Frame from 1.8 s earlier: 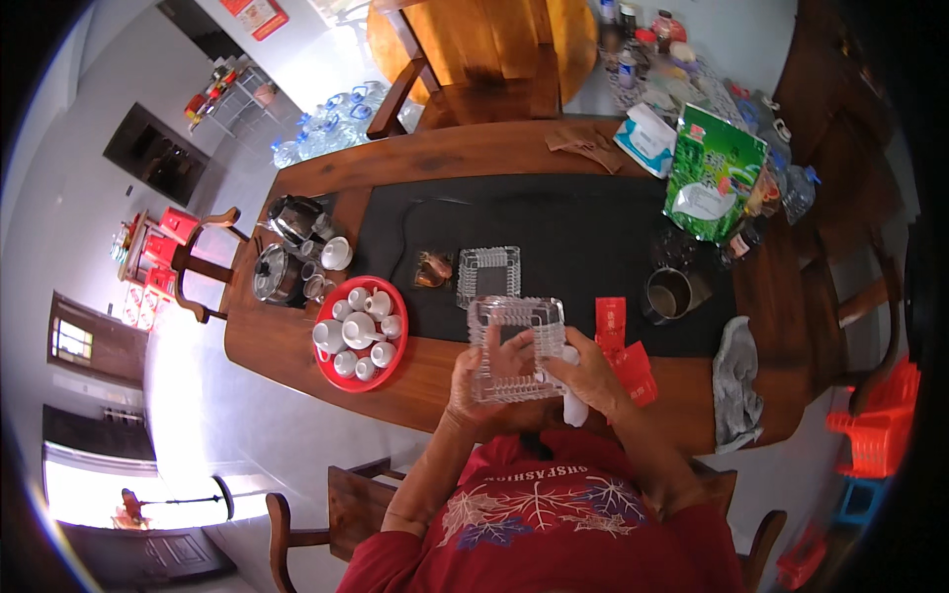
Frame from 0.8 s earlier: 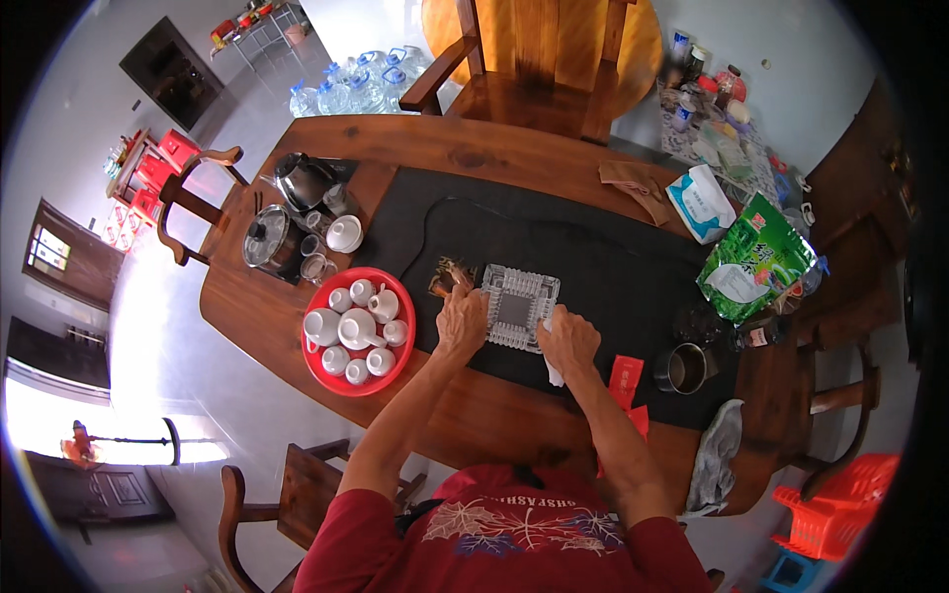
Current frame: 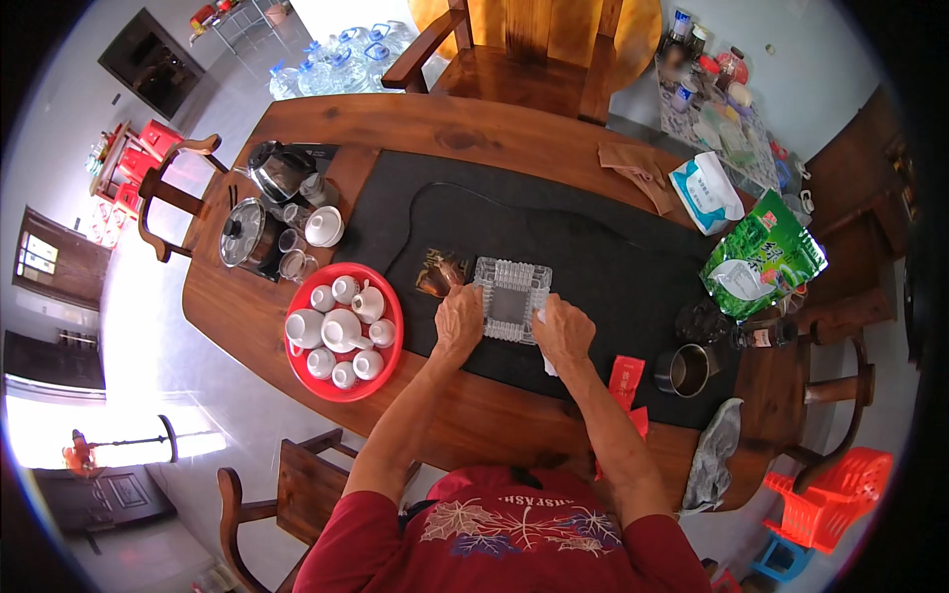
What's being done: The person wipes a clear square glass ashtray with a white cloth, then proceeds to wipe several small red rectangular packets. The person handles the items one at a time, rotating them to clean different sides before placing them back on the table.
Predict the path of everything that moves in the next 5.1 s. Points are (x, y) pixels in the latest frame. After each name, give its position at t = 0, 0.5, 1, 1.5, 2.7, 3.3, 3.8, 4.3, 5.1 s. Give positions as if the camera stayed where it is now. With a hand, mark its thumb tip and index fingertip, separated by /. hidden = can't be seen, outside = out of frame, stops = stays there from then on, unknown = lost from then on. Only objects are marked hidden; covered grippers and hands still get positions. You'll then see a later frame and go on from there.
white cloth: (547, 344) (552, 352) (673, 440) (637, 454) (615, 389) (564, 420) (587, 394) (602, 407) (594, 410)
small red packet: (638, 418) (638, 418) (638, 418) (616, 420) (595, 425) (576, 396) (580, 398) (582, 402) (573, 419)
left hand: (480, 288)/(471, 299) (479, 286)/(468, 295) (576, 399)/(571, 388) (599, 436)/(595, 412) (587, 436)/(601, 404) (548, 384)/(582, 384) (561, 395)/(587, 373) (560, 392)/(582, 376) (559, 401)/(566, 386)
right hand: (544, 311)/(552, 313) (538, 316)/(559, 317) (689, 416)/(687, 415) (646, 434)/(652, 428) (615, 374)/(627, 365) (564, 441)/(561, 421) (589, 421)/(588, 395) (606, 435)/(596, 416) (607, 423)/(606, 404)

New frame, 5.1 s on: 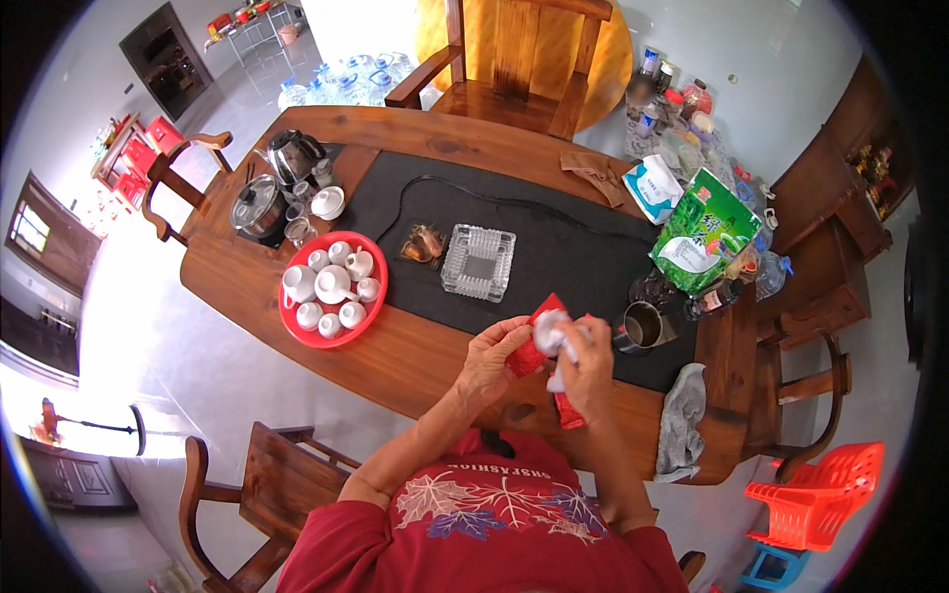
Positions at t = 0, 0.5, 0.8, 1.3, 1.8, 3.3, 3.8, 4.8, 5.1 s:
white cloth: (553, 337) (564, 331) (498, 353) (490, 364) (523, 355) (492, 374) (485, 369) (514, 371) (520, 392)
small red packet: (534, 337) (554, 330) (488, 376) (483, 382) (498, 379) (498, 375) (496, 370) stops
left hand: (521, 328)/(528, 319) (519, 329)/(520, 327) (491, 358)/(496, 368) (469, 361)/(479, 372) (479, 365)/(484, 374) (479, 361)/(485, 369) (477, 358)/(484, 367) (497, 362)/(489, 357) (486, 361)/(483, 360)
right hand: (567, 352)/(563, 328) (557, 342)/(564, 326) (501, 377)/(498, 359) (496, 379)/(493, 365) (525, 368)/(522, 354) (500, 388)/(493, 376) (494, 379)/(485, 366) (519, 381)/(515, 363) (530, 400)/(523, 390)

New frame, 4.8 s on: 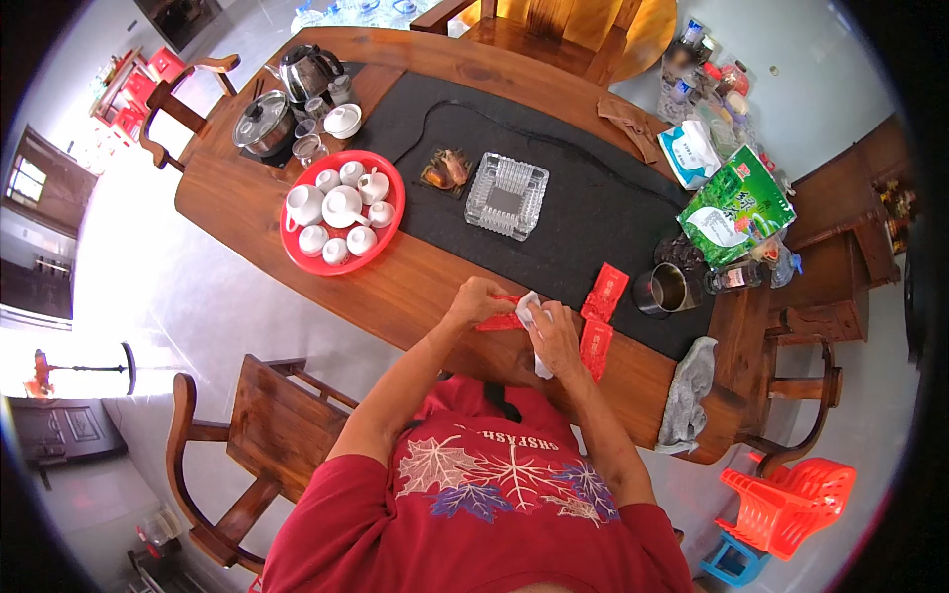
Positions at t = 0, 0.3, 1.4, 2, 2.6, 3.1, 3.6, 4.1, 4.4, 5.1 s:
white cloth: (529, 316) (534, 340) (529, 312) (534, 287) (534, 277) (539, 285) (539, 311) (559, 270) (568, 264) (525, 295)
small red packet: (501, 316) (503, 313) (505, 343) (535, 264) (530, 259) (526, 255) (528, 259) (538, 271) (551, 279) (526, 259)
left hand: (511, 304)/(503, 298) (500, 302)/(496, 301) (526, 327)/(536, 310) (519, 258)/(548, 276) (558, 360)/(522, 262) (541, 277)/(511, 242) (524, 255)/(531, 242) (540, 264)/(553, 253) (547, 270)/(563, 269) (510, 250)/(532, 249)
right hand: (534, 327)/(531, 308) (544, 349)/(537, 337) (534, 312)/(528, 296) (538, 296)/(535, 276) (532, 271)/(535, 261) (541, 281)/(546, 269) (541, 301)/(543, 290) (561, 276)/(568, 258) (570, 269)/(579, 253) (532, 309)/(533, 294)

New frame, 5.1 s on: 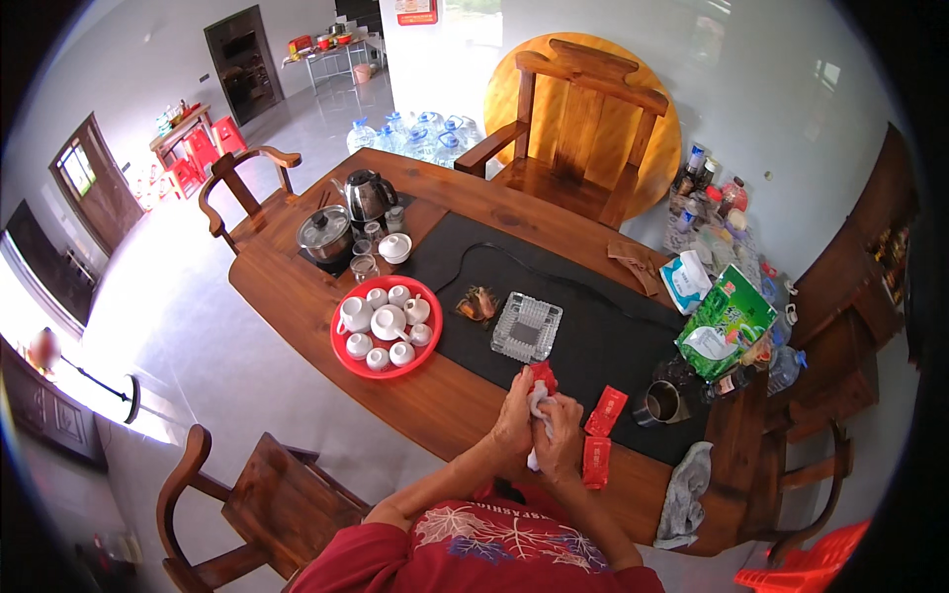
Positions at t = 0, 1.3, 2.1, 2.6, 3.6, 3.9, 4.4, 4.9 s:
white cloth: (538, 408) (572, 390) (555, 381) (550, 420) (574, 401) (561, 396) (581, 425) (572, 435)
small red packet: (541, 380) (557, 394) (548, 364) (538, 370) (549, 403) (549, 429) (555, 423) (549, 406)
left hand: (529, 371)/(547, 372) (554, 389)/(571, 382) (527, 361)/(564, 366) (515, 349)/(543, 343) (561, 402)/(561, 376) (562, 414)/(564, 386) (572, 420)/(571, 398) (555, 396)/(559, 383)
right hand: (543, 419)/(545, 407) (565, 410)/(573, 386) (557, 406)/(560, 380) (552, 434)/(552, 414) (572, 415)/(577, 401) (566, 409)/(567, 392) (582, 400)/(580, 392) (568, 414)/(569, 401)

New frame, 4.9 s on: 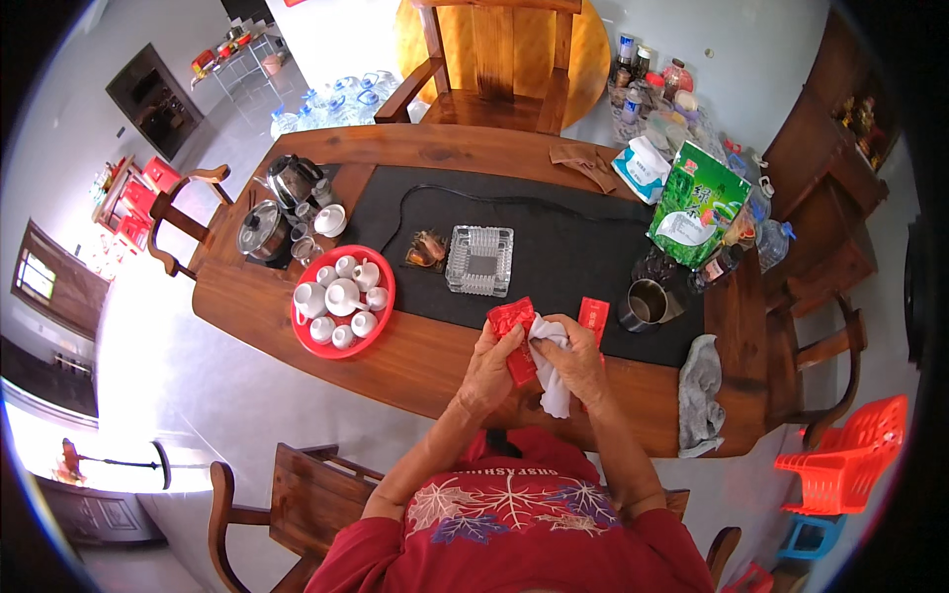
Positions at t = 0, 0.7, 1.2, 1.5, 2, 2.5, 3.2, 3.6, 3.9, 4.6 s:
white cloth: (550, 363) (588, 339) (547, 347) (596, 307) (550, 321) (594, 322) (604, 330) (599, 364) (604, 375) (617, 410)
small red packet: (515, 338) (500, 300) (529, 311) (535, 311) (528, 336) (526, 311) (500, 297) (482, 254) stops
left hand: (518, 326)/(519, 310) (488, 306)/(488, 301) (522, 320)/(519, 316) (525, 321)/(519, 319) (547, 342)/(541, 332) (519, 317)/(516, 313) (493, 302)/(488, 296) (471, 258)/(462, 242) (470, 257)/(463, 246) (547, 357)/(548, 351)
right hand: (538, 342)/(536, 327) (593, 308)/(585, 304) (547, 309)/(545, 310) (606, 280)/(603, 275) (534, 313)/(554, 314) (607, 289)/(591, 291) (614, 298)/(613, 296) (608, 339)/(608, 336) (617, 349)/(617, 349) (614, 386)/(626, 382)

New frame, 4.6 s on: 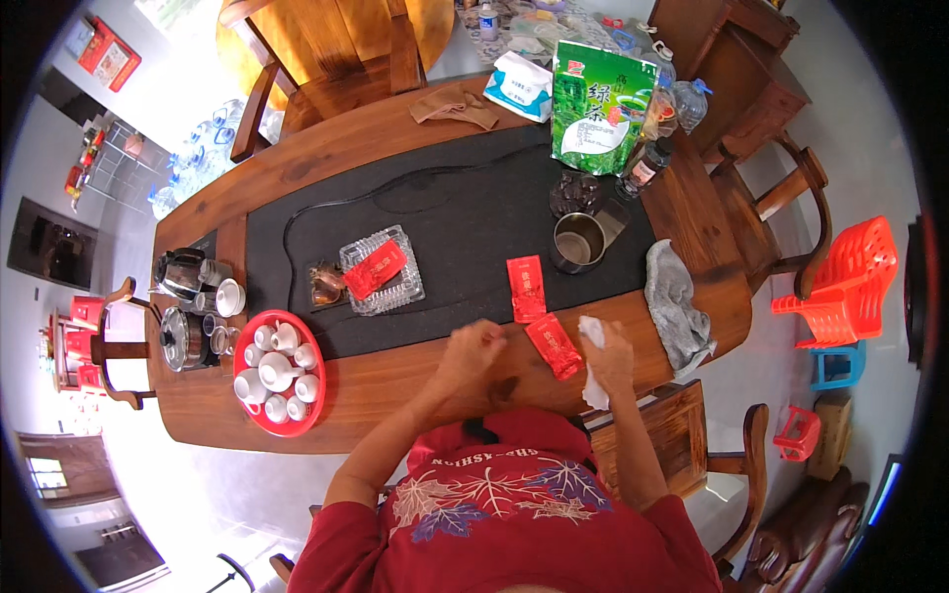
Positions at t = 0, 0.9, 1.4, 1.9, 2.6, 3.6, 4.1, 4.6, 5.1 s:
white cloth: (593, 360) (555, 343) (475, 364) (468, 359) (469, 397) (461, 359) (459, 383) (454, 384) (523, 285)
small red packet: (555, 345) (494, 340) (482, 330) (476, 330) (464, 327) (458, 318) (454, 323) (453, 320) (454, 336)
left hand: (497, 339)/(496, 332) (498, 356)/(498, 330) (471, 364)/(480, 336) (469, 374)/(475, 330) (427, 342)/(467, 323) (430, 339)/(464, 317) (415, 343)/(466, 318) (416, 343)/(456, 320) (455, 352)/(452, 325)
right hand: (580, 337)/(591, 326) (549, 314)/(560, 290) (494, 383)/(467, 364) (492, 375)/(465, 352) (486, 404)/(457, 392) (471, 353)/(455, 334) (478, 384)/(455, 373) (471, 386)/(445, 375) (519, 273)/(511, 262)

